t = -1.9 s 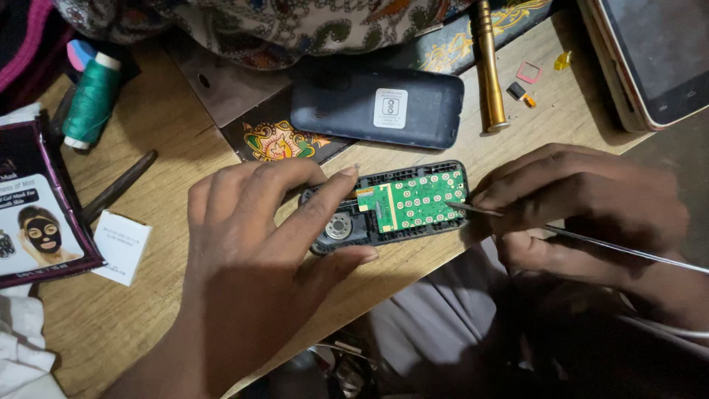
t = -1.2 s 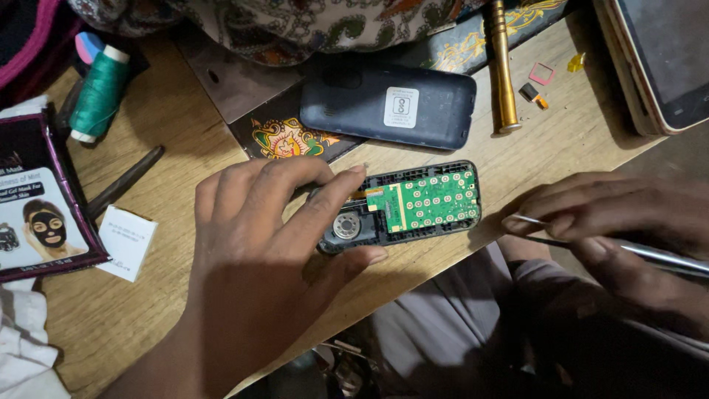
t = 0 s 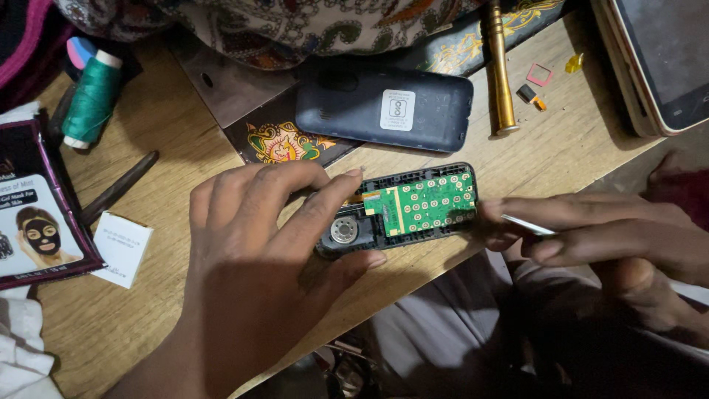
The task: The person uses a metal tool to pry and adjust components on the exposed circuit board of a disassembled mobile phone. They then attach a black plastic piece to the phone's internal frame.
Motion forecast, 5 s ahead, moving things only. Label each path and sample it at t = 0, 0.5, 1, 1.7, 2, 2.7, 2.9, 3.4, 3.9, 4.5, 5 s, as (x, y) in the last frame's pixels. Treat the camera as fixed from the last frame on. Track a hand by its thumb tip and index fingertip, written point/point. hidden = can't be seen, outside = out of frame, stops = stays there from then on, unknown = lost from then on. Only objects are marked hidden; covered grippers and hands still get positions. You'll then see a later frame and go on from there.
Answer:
metal tweezers: (545, 231) (615, 265) (589, 258) (594, 253) (593, 256) (590, 257) (594, 256) (606, 258) (600, 273) (593, 263) (602, 257)
left hand: (374, 262)/(350, 178) (378, 261)/(351, 177) (374, 258)/(353, 176) (375, 260)/(352, 178) (375, 260)/(353, 179) (374, 259)/(352, 178) (373, 260)/(351, 179) (376, 259)/(352, 180) (379, 263)/(355, 183) (373, 263)/(361, 176) (374, 258)/(407, 225)
right hand: (619, 265)/(533, 240) (577, 265)/(557, 231) (532, 262)/(529, 225) (531, 249)/(533, 228) (524, 258)/(524, 235) (540, 272)/(528, 249) (531, 268)/(533, 251) (534, 252)/(537, 233) (521, 285)/(522, 270) (544, 284)/(534, 257) (547, 282)/(530, 249)

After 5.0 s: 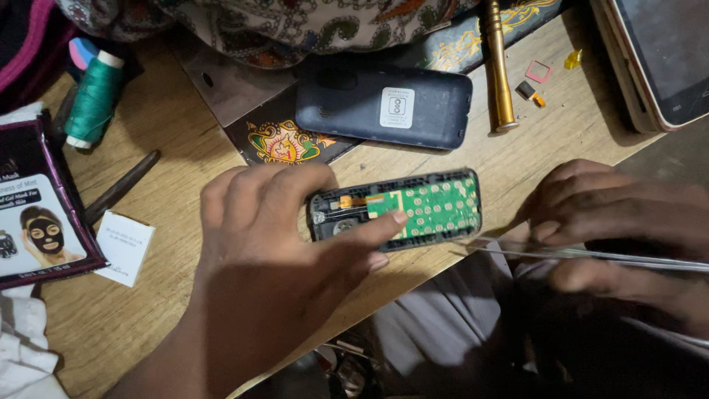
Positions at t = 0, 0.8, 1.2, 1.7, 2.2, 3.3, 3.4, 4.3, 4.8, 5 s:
metal tweezers: (604, 256) (480, 343) (540, 266) (540, 258) (547, 251) (545, 248) (549, 245) (545, 201) (499, 216) (488, 209)
opened phone with green circuit board: (394, 211) (406, 222) (406, 223) (405, 223) (405, 223) (404, 227) (408, 229) (405, 219) stops
left hand: (375, 258)/(407, 224) (406, 350)/(392, 324) (397, 277)/(366, 187) (391, 274)/(375, 185) (388, 273)/(371, 184) (390, 274)/(369, 188) (391, 278)/(373, 191) (390, 270)/(361, 186) stops
right hand: (548, 281)/(531, 249) (511, 380)/(494, 361) (517, 272)/(520, 254) (486, 271)/(475, 243) (532, 282)/(511, 254) (519, 275)/(499, 244) (514, 266)/(498, 231) (571, 220)/(552, 188) (520, 244)/(512, 202) (502, 223)/(511, 197)

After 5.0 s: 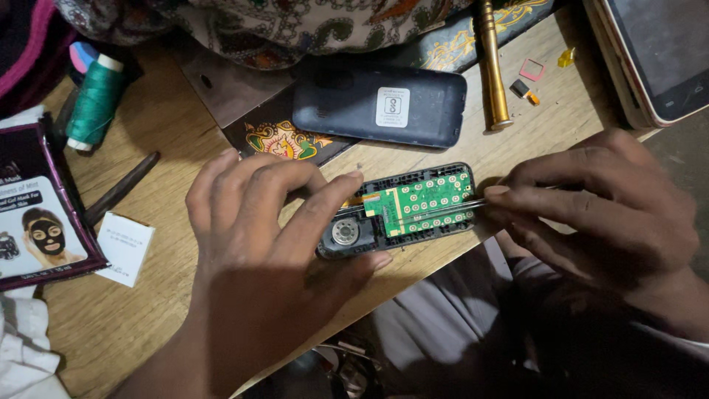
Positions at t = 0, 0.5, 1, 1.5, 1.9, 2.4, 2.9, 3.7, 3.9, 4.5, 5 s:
metal tweezers: (480, 204) (479, 201) (475, 199) (467, 210) (474, 198) (485, 188) (475, 187) (466, 185) (468, 171) (467, 172) (466, 187)
left hand: (382, 261)/(351, 181) (380, 267)/(351, 181) (383, 261)/(348, 180) (383, 262)/(347, 179) (379, 255)/(344, 173) (390, 265)/(285, 128) (375, 255)/(315, 152) (372, 255)/(332, 165) stops
right hand: (494, 217)/(502, 191) (489, 210)/(493, 179) (494, 217)/(502, 190) (482, 222)/(494, 199) (490, 215)/(501, 190) (489, 205)/(505, 180) (494, 201)/(499, 165) (480, 203)/(488, 179) (495, 187)/(497, 158) (490, 187)/(492, 159) (487, 200)/(492, 178)

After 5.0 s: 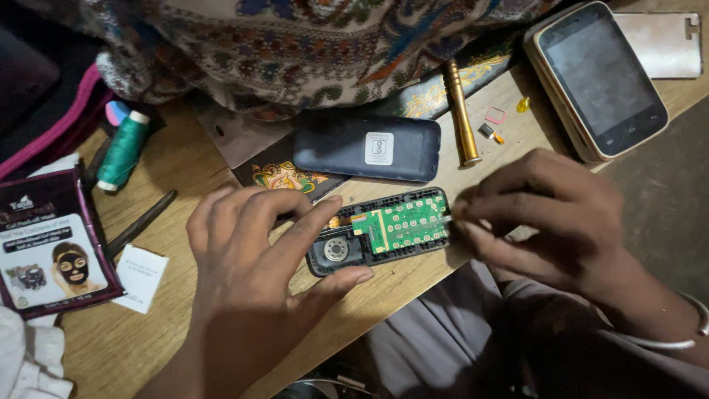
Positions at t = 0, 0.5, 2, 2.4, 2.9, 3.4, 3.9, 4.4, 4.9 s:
metal tweezers: (446, 218) (446, 226) (441, 223) (437, 218) (447, 210) (549, 218) (533, 229) (515, 242) (491, 259)
opened phone with green circuit board: (379, 231) (378, 232) (380, 235) (379, 234) (384, 235) (384, 237) (375, 245) (376, 247) (379, 230)
left hand: (366, 278)/(332, 201) (365, 279)/(331, 202) (371, 281)/(335, 206) (370, 281)/(334, 207) (373, 283)/(340, 209) (371, 283)/(336, 211) (366, 292)/(329, 216) (366, 296)/(333, 214) (369, 282)/(334, 202)
right hand: (465, 229)/(468, 210) (458, 241)/(463, 220) (461, 237)/(465, 214) (446, 240)/(455, 217) (469, 225)/(471, 202) (527, 217)/(525, 189) (508, 221)/(502, 206) (540, 213)/(544, 189) (436, 237)/(451, 217)

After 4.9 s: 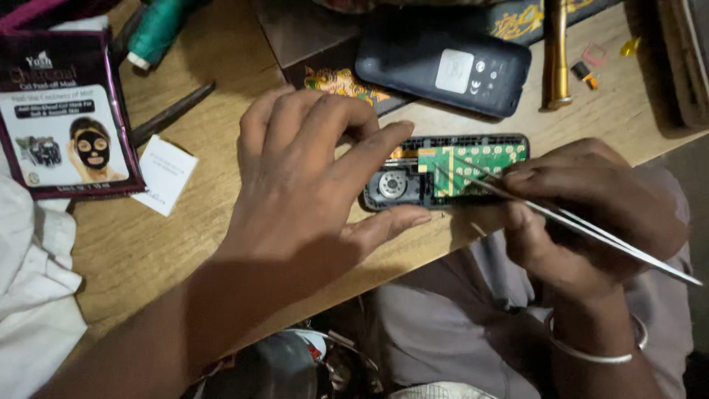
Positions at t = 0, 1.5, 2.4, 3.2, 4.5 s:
metal tweezers: (567, 219) (561, 235) (558, 235) (556, 237) (562, 239)
right hand: (506, 189)/(528, 169) (486, 223)/(504, 209) (489, 218)/(507, 204) (480, 220)/(498, 209) (485, 217)/(503, 204)

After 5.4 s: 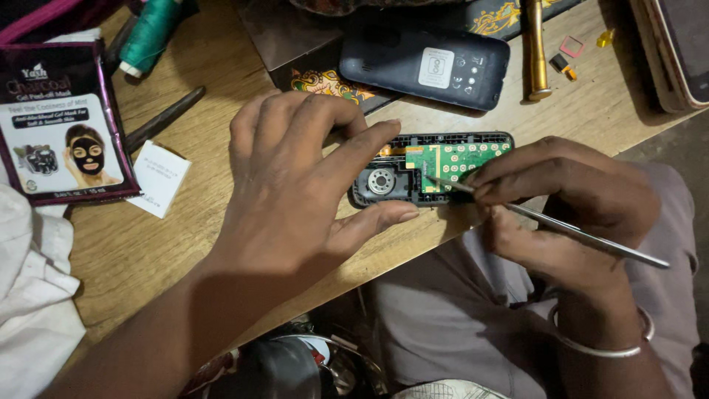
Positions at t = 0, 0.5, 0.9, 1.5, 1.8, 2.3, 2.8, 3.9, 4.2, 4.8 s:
left hand: (411, 218)/(388, 131) (411, 219)/(383, 136) (413, 220)/(387, 134) (416, 220)/(387, 137) (415, 221)/(391, 134) (412, 221)/(387, 135) (415, 220)/(387, 136) (351, 228)/(354, 135) (352, 228)/(355, 132) (355, 226)/(357, 130)
right hand: (467, 208)/(485, 189) (475, 202)/(490, 186) (476, 203)/(491, 186) (481, 208)/(492, 192) (467, 215)/(486, 199) (476, 207)/(493, 198) (479, 206)/(494, 189) (481, 206)/(494, 185) (480, 200)/(492, 184) (484, 198)/(493, 186)

